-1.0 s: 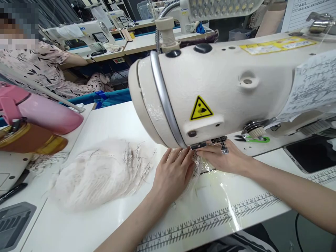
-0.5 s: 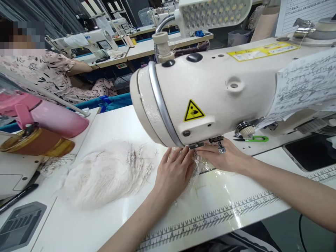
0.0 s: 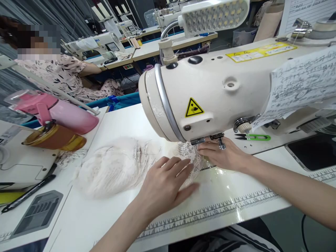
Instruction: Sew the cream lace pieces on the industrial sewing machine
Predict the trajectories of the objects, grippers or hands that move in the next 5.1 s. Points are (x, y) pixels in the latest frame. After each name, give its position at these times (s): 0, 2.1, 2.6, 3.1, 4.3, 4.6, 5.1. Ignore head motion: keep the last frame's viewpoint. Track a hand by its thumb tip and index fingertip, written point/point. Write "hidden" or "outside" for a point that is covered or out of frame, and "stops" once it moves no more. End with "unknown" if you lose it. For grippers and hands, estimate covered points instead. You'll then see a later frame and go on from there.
left hand: (195, 184)/(194, 167) (188, 166)/(197, 150) (192, 164)/(198, 148) (189, 164)/(198, 153) (191, 163)/(194, 150) stops

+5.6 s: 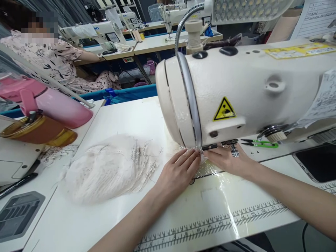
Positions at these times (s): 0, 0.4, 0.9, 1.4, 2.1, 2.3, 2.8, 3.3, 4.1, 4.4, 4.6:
cream lace piece: (202, 160) (197, 157) (194, 157) (192, 156) (197, 162) (196, 163) (194, 164) (195, 164) (199, 165) (200, 164) (202, 162)
left hand: (195, 166)/(201, 159) (192, 162)/(196, 159) (188, 168)/(195, 164) (191, 167)/(192, 172) (196, 173)/(203, 156) (193, 173)/(203, 154) (190, 172)/(202, 154) (194, 171)/(203, 153) (197, 174)/(203, 154) (198, 173)/(204, 158) (198, 170)/(204, 163)
right hand: (215, 151)/(207, 153) (215, 152)/(205, 153) (206, 165)/(207, 168) (203, 170)/(201, 174) (203, 173)/(200, 177) (203, 173)/(199, 176) (203, 172)/(200, 176) (206, 166)/(202, 172) (210, 159)/(210, 160) (213, 155)/(209, 157) (213, 156)/(209, 160)

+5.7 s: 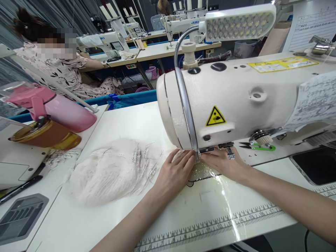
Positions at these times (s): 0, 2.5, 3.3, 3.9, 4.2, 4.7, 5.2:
cream lace piece: (197, 158) (197, 157) (199, 157) (199, 156) (198, 156) (181, 154) (177, 146)
left hand: (192, 164)/(196, 158) (196, 165)/(196, 153) (197, 166)/(197, 153) (198, 166)/(197, 154) (197, 166)/(196, 154) (198, 167)/(196, 154) (163, 157)/(162, 159)

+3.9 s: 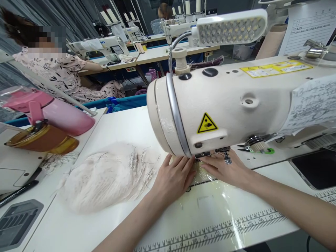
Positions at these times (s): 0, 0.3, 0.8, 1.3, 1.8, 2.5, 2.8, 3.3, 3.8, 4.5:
cream lace piece: (196, 161) (196, 160) (177, 158) (173, 151) stops
cream lace piece: hidden hidden hidden hidden hidden hidden hidden (129, 158) (120, 162) hidden
left hand: (195, 171)/(195, 158) (195, 171)/(194, 159) (195, 172)/(194, 158) (159, 162)/(159, 163) (107, 182)/(114, 183) (128, 165)/(122, 153) (129, 159)/(126, 150) (120, 159)/(125, 159) (101, 160)/(104, 163) unknown

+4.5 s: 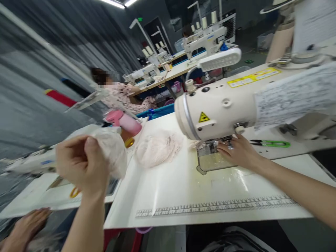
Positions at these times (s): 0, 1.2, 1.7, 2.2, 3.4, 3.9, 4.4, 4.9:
cream lace piece: (108, 150) (212, 172) (212, 169) (211, 170) (209, 159) stops
left hand: (96, 138)/(95, 137) (217, 167)/(215, 151) (217, 166)/(216, 150) (217, 165)/(215, 149) (204, 169)/(207, 169) (208, 163)/(210, 164) (205, 168)/(214, 161) (207, 165)/(216, 159)

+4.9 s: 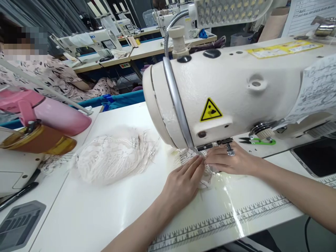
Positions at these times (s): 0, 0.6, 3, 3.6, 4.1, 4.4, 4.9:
cream lace piece: (196, 165) (195, 166) (195, 160) (193, 161) (194, 160) (196, 159) (198, 158)
left hand: (195, 176)/(206, 166) (187, 178)/(198, 170) (191, 169)/(199, 157) (190, 169)/(197, 155) (193, 167)/(197, 153) (195, 167)/(199, 152) (196, 166)/(199, 153)
right hand: (211, 162)/(205, 162) (208, 166)/(202, 170) unknown

